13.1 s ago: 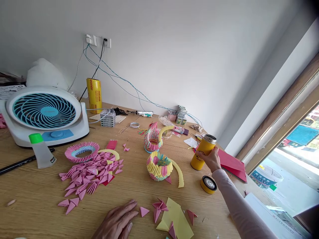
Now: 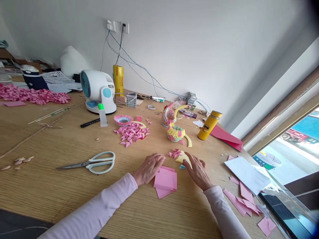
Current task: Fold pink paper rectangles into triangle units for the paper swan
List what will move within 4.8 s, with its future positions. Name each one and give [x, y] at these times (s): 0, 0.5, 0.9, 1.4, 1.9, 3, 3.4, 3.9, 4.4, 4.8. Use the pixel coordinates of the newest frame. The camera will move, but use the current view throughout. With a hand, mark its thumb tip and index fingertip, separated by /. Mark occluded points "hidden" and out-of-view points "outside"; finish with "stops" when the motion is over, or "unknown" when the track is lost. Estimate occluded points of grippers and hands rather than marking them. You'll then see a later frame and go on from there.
pink paper rectangle: [165, 180] [165, 180] [165, 180] [165, 180] [165, 180] [165, 180] [165, 180] [164, 177] [165, 176] [166, 170]
left hand: [158, 164]/[166, 159] [159, 166]/[168, 162] [160, 167]/[170, 163] [161, 165]/[169, 163] [160, 166]/[170, 163] [165, 189]/[163, 170] [166, 187]/[163, 170] [166, 188]/[163, 170] [166, 182]/[163, 172] [166, 165]/[162, 165]
right hand: [186, 161]/[184, 154] [204, 160]/[200, 154] [202, 165]/[195, 158] [193, 161]/[194, 159] [193, 160]/[193, 158] [182, 168]/[181, 171] [170, 181]/[174, 180] [170, 182]/[172, 184] [174, 179]/[173, 180] [174, 173]/[174, 175]

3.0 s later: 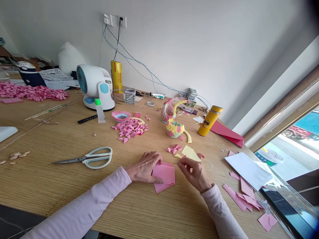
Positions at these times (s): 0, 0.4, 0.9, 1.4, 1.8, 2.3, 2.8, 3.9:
pink paper rectangle: [164, 174] [164, 174] [163, 172] [163, 172] [165, 166] [166, 159] [166, 156] [166, 161]
left hand: [163, 185]/[161, 166] [164, 183]/[161, 166] [163, 184]/[160, 166] [164, 178]/[161, 167] [164, 161]/[160, 161] [165, 158]/[160, 163] stops
right hand: [180, 164]/[180, 167] [168, 177]/[173, 175] [168, 178]/[170, 180] [172, 174]/[171, 175] [172, 169]/[172, 171] [172, 158]/[174, 163] [171, 157]/[171, 160] [176, 159]/[173, 162]

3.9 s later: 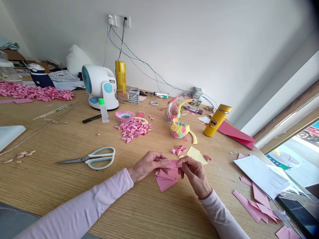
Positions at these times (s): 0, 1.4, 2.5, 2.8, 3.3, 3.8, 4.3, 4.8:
pink paper rectangle: [171, 164] [174, 163] [173, 166] [174, 164] [176, 161] [172, 156] [171, 159] [171, 165]
left hand: [171, 161]/[169, 164] [175, 164]/[176, 172] [175, 163]/[173, 174] [175, 162]/[174, 172] [174, 162]/[173, 166] [172, 159]/[168, 164] [172, 159]/[170, 163] [172, 159]/[171, 163]
right hand: [181, 161]/[178, 164] [177, 156]/[176, 160] [184, 150]/[181, 155] [175, 156]/[176, 163] [175, 157]/[174, 160] [186, 151]/[182, 156] [173, 159]/[172, 160] [175, 160]/[173, 162]

